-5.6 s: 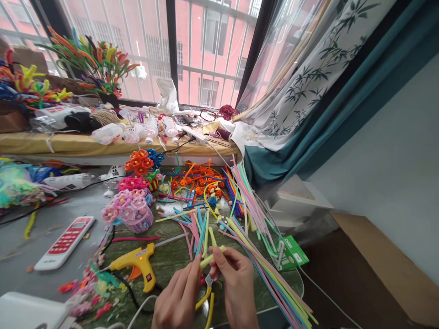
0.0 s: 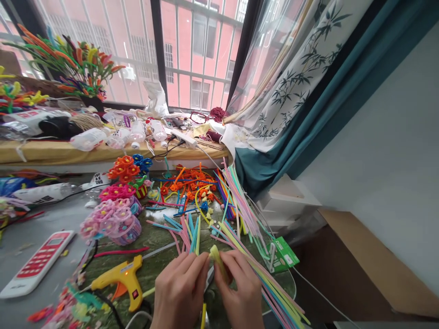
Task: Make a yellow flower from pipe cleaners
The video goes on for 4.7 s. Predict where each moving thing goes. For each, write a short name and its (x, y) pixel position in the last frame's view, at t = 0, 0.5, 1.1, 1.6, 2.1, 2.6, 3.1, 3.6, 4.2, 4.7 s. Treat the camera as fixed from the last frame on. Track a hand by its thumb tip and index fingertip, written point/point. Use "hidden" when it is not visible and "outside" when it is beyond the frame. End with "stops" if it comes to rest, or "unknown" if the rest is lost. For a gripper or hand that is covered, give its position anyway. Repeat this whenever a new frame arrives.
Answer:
bunch of folded yellow pipe cleaners: (219, 262) (208, 262) (199, 262) (195, 260) (194, 260) (193, 259) (191, 260) (190, 262) (192, 264) (192, 268)
thin yellow pipe cleaner: (148, 292) (196, 263) hidden hidden hidden hidden hidden hidden hidden hidden
left hand: (204, 263)/(208, 266) (196, 269)/(201, 272) (192, 277)/(197, 286) (188, 276)/(194, 280) (187, 276)/(192, 286) (189, 275)/(194, 281) (192, 264)/(192, 266) (192, 266)/(191, 268) (191, 273)/(197, 256) (192, 275)/(198, 262)
right hand: (218, 263)/(213, 262) (208, 268)/(201, 266) (194, 269)/(190, 281) (194, 257)/(189, 273) (195, 269)/(195, 257) (197, 265)/(193, 262) (198, 267)/(191, 263) (197, 268)/(189, 263) (201, 269)/(190, 268) (200, 274)/(190, 272)

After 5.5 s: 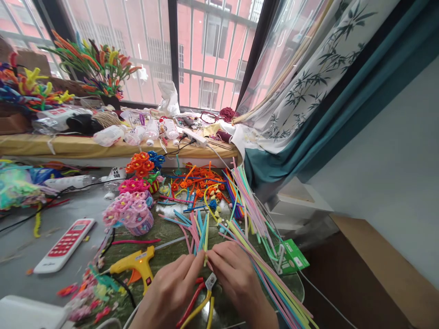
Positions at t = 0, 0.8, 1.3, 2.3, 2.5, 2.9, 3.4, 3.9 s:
bunch of folded yellow pipe cleaners: (206, 261) (207, 262) (210, 267) (213, 273) (211, 274) (212, 248) (221, 248) (233, 258)
left hand: (197, 275)/(207, 257) (208, 262)/(200, 289) (211, 264)/(205, 294) (214, 274)/(203, 296) (213, 269)/(199, 295) (197, 278)/(206, 290) (196, 280)/(207, 287) (209, 268)/(208, 286)
right hand: (213, 260)/(203, 261) (211, 254)/(208, 266) (220, 255)/(207, 269) (219, 260)/(213, 282) (226, 271)/(210, 282) (224, 257)/(223, 237) (204, 267)/(204, 269) (208, 259)/(209, 274)

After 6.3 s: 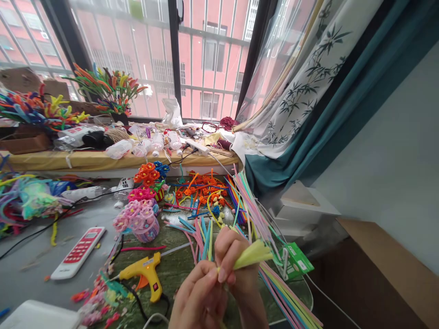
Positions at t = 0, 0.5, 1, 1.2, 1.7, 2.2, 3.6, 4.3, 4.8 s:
bunch of folded yellow pipe cleaners: (247, 258) (227, 243) (228, 244) (225, 241) (222, 243) stops
right hand: (221, 269)/(216, 285) (209, 256)/(208, 259) (209, 254)/(208, 262) (211, 249)/(211, 259) (210, 253)/(209, 265) (212, 252)/(219, 271) (205, 256)/(211, 265) (206, 258)/(214, 270) (205, 262)/(208, 268)

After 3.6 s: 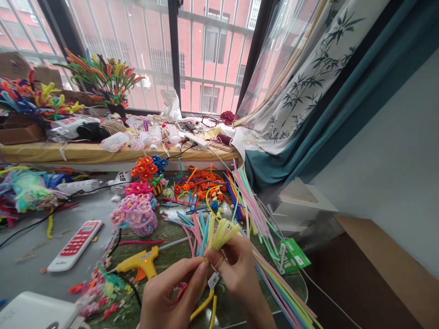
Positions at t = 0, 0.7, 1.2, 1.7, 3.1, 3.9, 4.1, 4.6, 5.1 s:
bunch of folded yellow pipe cleaners: (218, 238) (218, 239) (218, 240) (218, 241) (214, 297) (201, 258) (197, 253) (196, 247) (200, 245)
right hand: (204, 251)/(210, 260) (205, 254)/(212, 266) (203, 257)/(207, 263) (202, 258)/(201, 264) (212, 319)/(203, 327) (197, 272)/(193, 283) (194, 264)/(190, 277) (195, 254)/(190, 266) (195, 250)/(192, 254)

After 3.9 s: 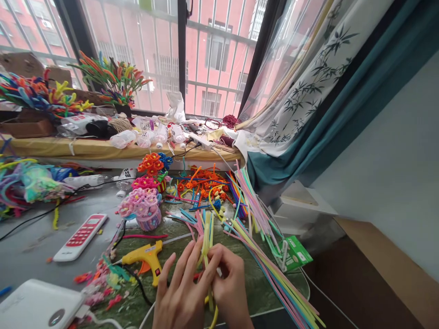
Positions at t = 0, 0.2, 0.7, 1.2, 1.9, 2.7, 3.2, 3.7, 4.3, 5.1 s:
bunch of folded yellow pipe cleaners: (207, 247) (203, 243) (202, 238) (205, 236) (200, 219) (187, 198) (190, 186) (196, 181) stops
left hand: (190, 278)/(218, 250) (190, 274)/(209, 244) (203, 239)/(202, 246) (197, 233)/(199, 240) (194, 224)/(197, 221) (181, 199)/(180, 197) (184, 181)/(175, 175) (194, 184)/(193, 183) (192, 185)/(192, 186) (191, 181)/(191, 182)
right hand: (203, 260)/(199, 270) (200, 253)/(196, 266) (200, 244)/(196, 256) (201, 240)/(198, 244) (199, 222)/(196, 228) (188, 200)/(185, 207) (190, 189)/(188, 195) (196, 186)/(193, 192) (194, 185)/(196, 182) (200, 179)/(197, 181)

